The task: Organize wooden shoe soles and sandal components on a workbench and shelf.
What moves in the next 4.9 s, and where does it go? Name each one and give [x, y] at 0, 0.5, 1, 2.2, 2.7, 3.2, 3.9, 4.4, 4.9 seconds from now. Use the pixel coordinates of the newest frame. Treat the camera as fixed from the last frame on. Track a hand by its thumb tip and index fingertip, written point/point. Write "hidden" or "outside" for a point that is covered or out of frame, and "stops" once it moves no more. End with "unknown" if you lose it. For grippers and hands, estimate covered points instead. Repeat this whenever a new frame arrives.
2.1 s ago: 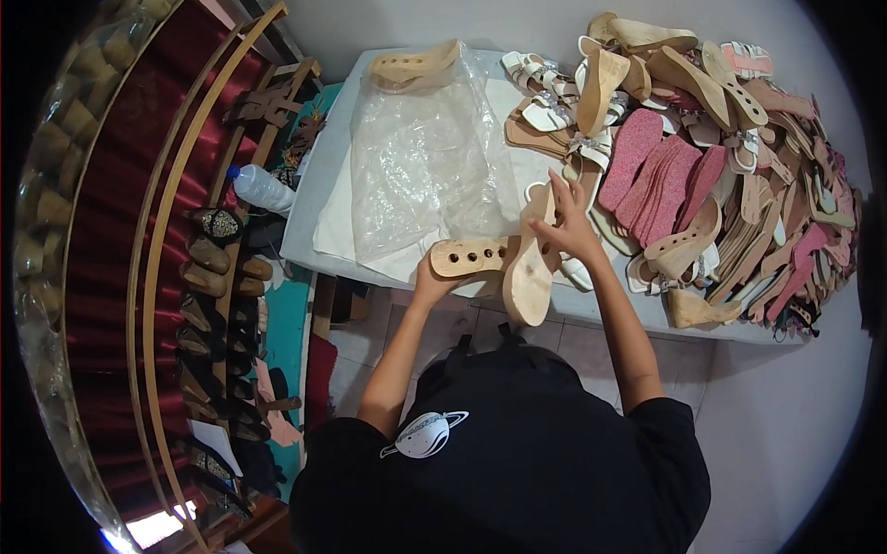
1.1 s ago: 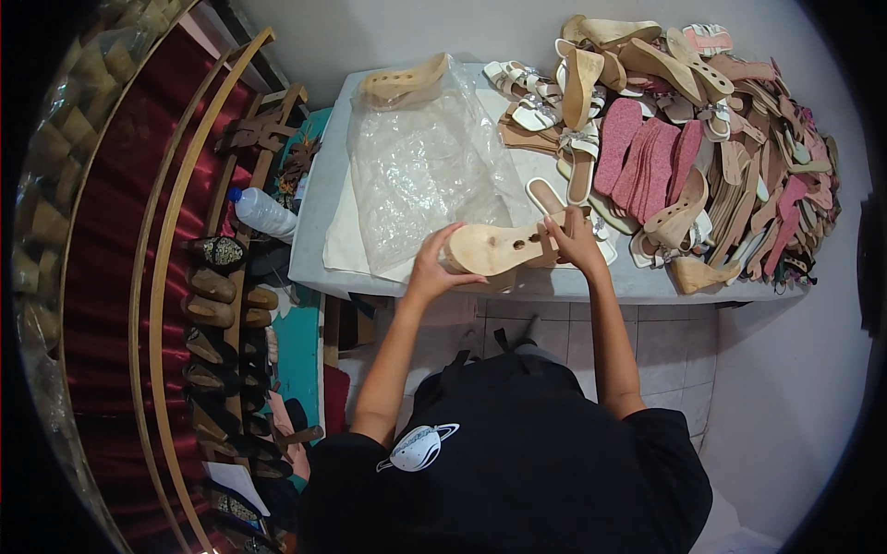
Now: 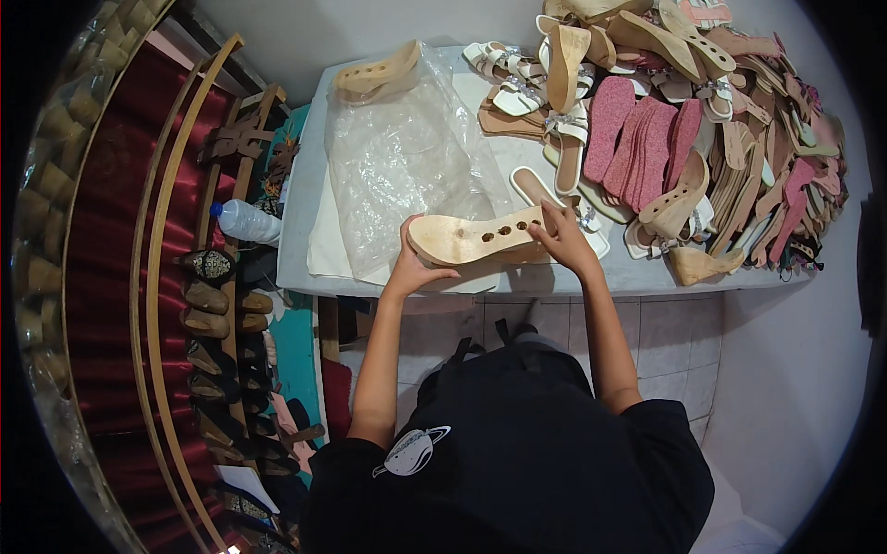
wooden wedge sole with four holes: [478, 237] [479, 239] [484, 240] [484, 240] [479, 244] [488, 241] [488, 243] [487, 251] [487, 277]
wooden wedge sole with four holes: [506, 258] [511, 257] [513, 256] [510, 257] [486, 277] [516, 257] [516, 261] [505, 274] [515, 294]
left hand: [458, 279]/[420, 215] [457, 277]/[427, 220] [458, 278]/[430, 222] [457, 279]/[430, 227] [457, 279]/[431, 227] [467, 277]/[443, 234] [462, 275]/[443, 241] [457, 281]/[435, 243] [457, 305]/[437, 269]
right hand: [531, 229]/[543, 202] [532, 252]/[534, 205] [539, 251]/[537, 203] [539, 254]/[538, 204] [481, 261]/[479, 222] [550, 252]/[556, 195] [535, 278]/[546, 222] [528, 286]/[540, 227] [530, 305]/[533, 256]

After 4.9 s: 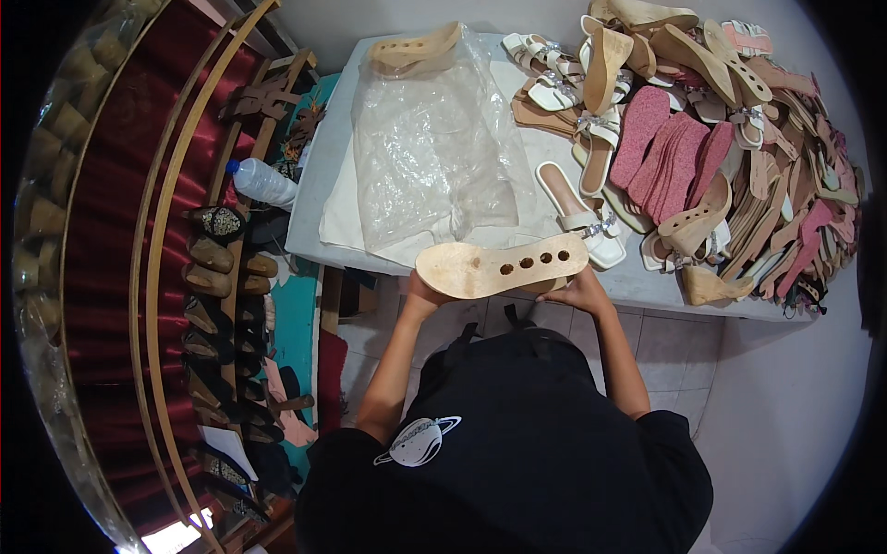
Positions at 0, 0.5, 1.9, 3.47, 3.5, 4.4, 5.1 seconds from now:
wooden wedge sole with four holes: [502, 267] [493, 266] [476, 233] [466, 182] [465, 183] [436, 175] [463, 169]
wooden wedge sole with four holes: [527, 288] [522, 288] [497, 264] [486, 216] [485, 217] [460, 202] [474, 199]
clear plastic bag: [432, 147] [432, 147] [417, 133] [411, 113] [411, 114] [421, 117] [421, 107]
left hand: [467, 291]/[452, 252] [442, 281]/[433, 238] [371, 190]/[388, 151] [362, 190]/[381, 139] [363, 190]/[381, 139] [402, 181]/[399, 150] [434, 139]/[429, 135]
right hand: [540, 301]/[550, 252] [532, 296]/[542, 257] [504, 283]/[528, 242] [481, 236]/[514, 199] [479, 236]/[512, 199] [458, 215]/[480, 180] [460, 214]/[479, 181]

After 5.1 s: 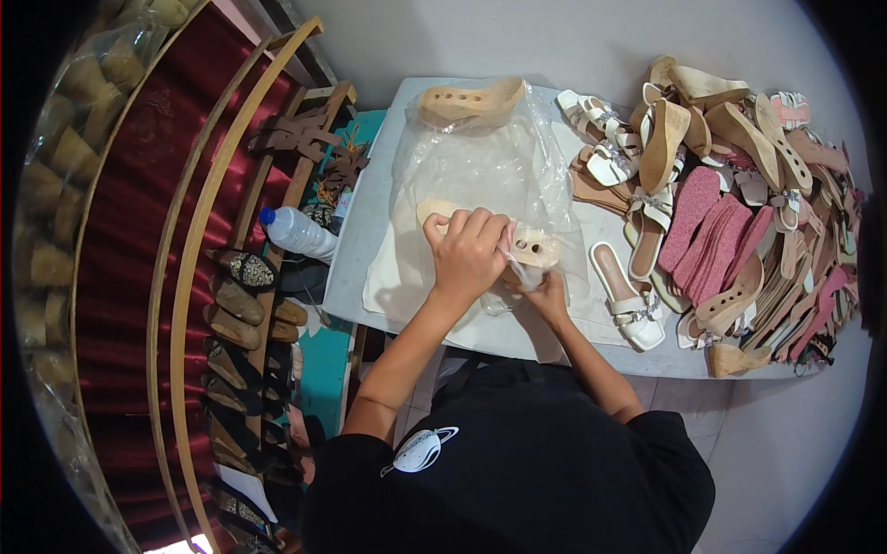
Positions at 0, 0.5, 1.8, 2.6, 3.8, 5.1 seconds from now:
wooden wedge sole with four holes: [516, 242] [496, 200] [481, 177] [489, 182] [481, 164] [481, 129]
wooden wedge sole with four holes: [524, 274] [516, 233] [503, 210] [507, 211] [502, 189] [503, 154]
clear plastic bag: [485, 180] [482, 203] [482, 216] [477, 209] [482, 206] [496, 203]
left hand: [508, 231]/[504, 227] [500, 272]/[496, 256] [492, 320]/[489, 319] [470, 215]/[424, 203] [459, 169]/[444, 179] [460, 135]/[441, 150]
right hand: [510, 289]/[530, 255] [513, 256]/[531, 223] [512, 223]/[524, 200] [512, 224]/[520, 203] [544, 193]/[545, 181] [499, 266]/[517, 237]

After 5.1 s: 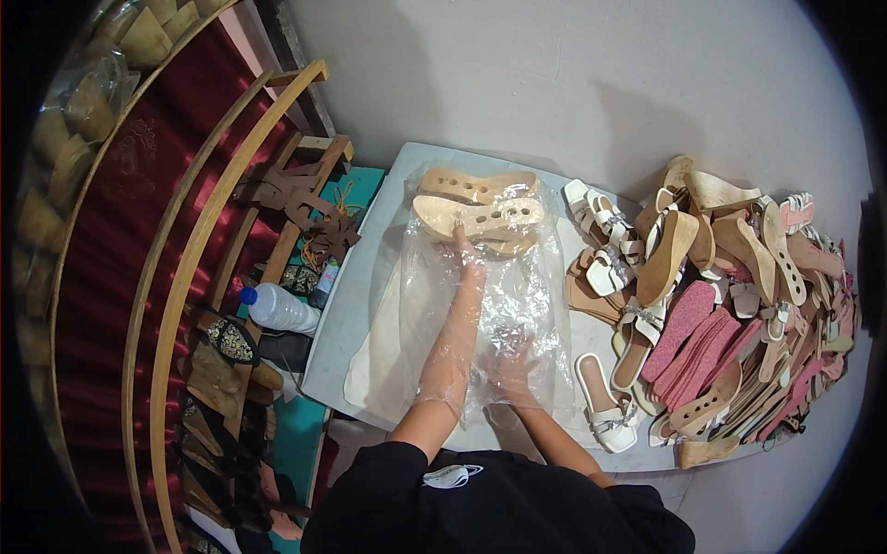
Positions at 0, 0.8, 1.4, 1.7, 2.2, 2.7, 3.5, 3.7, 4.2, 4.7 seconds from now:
wooden wedge sole with four holes: [480, 216] [479, 224] [474, 226] [474, 225] [472, 223] [472, 225] [472, 231] [468, 231] [477, 228] [473, 223]
wooden wedge sole with four holes: [499, 245] [493, 248] [487, 249] [485, 245] [483, 245] [484, 248] [485, 254] [481, 255] [489, 253] [483, 247]
left hand: [457, 224]/[433, 231] [444, 230]/[426, 224] [434, 226]/[412, 228] [435, 227]/[410, 234] [436, 231]/[407, 230] [438, 235]/[413, 236] [445, 239]/[418, 236] [447, 243]/[409, 245] [453, 237]/[413, 237] [458, 240]/[419, 243]
right hand: [481, 361]/[503, 332] [507, 264]/[526, 246] [499, 264]/[522, 249] [509, 246]/[521, 241] [511, 236]/[520, 240] [509, 237]/[517, 237] [512, 246]/[515, 246] [505, 246]/[517, 246] [511, 257]/[526, 247] [510, 241]/[512, 236]

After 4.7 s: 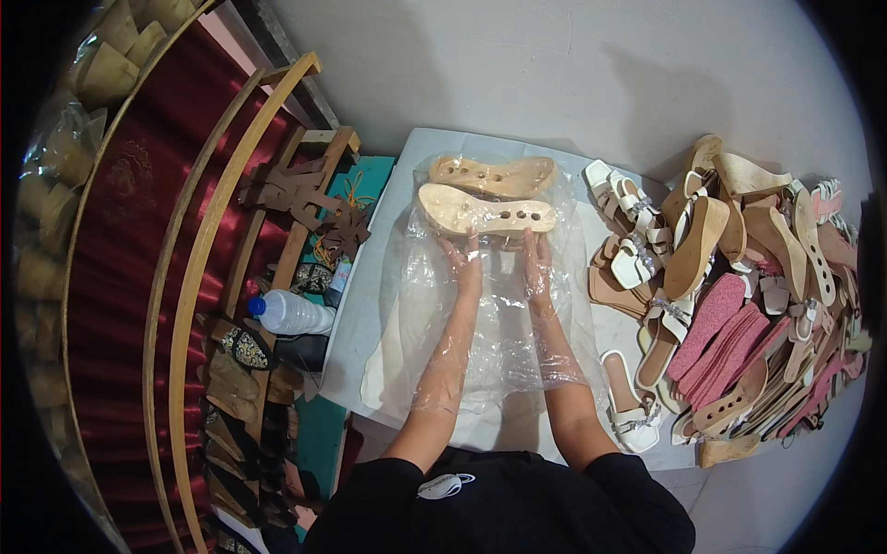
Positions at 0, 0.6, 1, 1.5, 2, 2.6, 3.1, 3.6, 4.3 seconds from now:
clear plastic bag: [495, 285] [487, 285] [497, 289] [485, 299] [481, 311] stops
wooden wedge sole with four holes: [697, 244] [697, 244] [697, 244] [697, 244] [697, 244] [697, 244] [697, 244] [685, 226] [662, 297]
left hand: [474, 230]/[433, 234] [481, 244]/[430, 238] [464, 256]/[423, 249] [499, 295]/[451, 270] [512, 416]/[507, 376] [566, 448]/[576, 432] [683, 355]/[688, 336] [684, 269]/[655, 235] [641, 327]/[643, 319]
right hand: [529, 231]/[531, 224] [519, 230]/[524, 222] [565, 244]/[577, 235] [514, 292]/[536, 268] [520, 418]/[526, 393] [591, 439]/[599, 429] [683, 364]/[689, 352] [704, 304]/[709, 292] [669, 326]/[665, 307]

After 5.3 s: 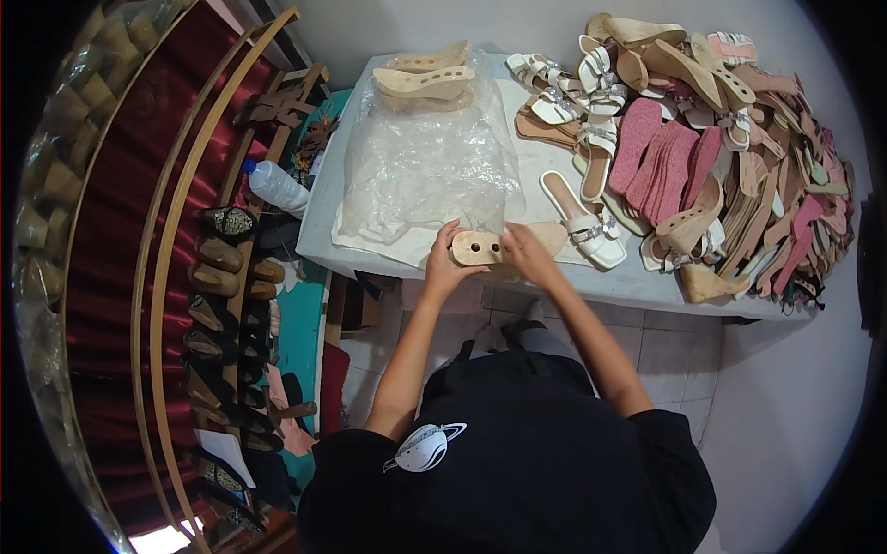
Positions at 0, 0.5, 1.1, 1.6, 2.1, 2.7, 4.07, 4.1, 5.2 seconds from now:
wooden wedge sole with four holes: [643, 30] [643, 30] [643, 30] [643, 30] [643, 30] [635, 35] [564, 186] [564, 190] [503, 238]
left hand: [488, 272]/[459, 222] [486, 265]/[455, 215] [536, 250]/[539, 227] [606, 153]/[609, 132] [623, 66]/[620, 43] [615, 49]/[606, 17] [497, 151]/[534, 105] [496, 150]/[533, 102] [479, 273]/[453, 215]
right hand: [504, 239]/[505, 224] [550, 242]/[574, 221] [540, 243]/[548, 220] [616, 156]/[621, 138] [647, 59]/[646, 46] [661, 39]/[653, 33] [559, 160]/[534, 169] [560, 166]/[535, 170] [529, 254]/[519, 219]

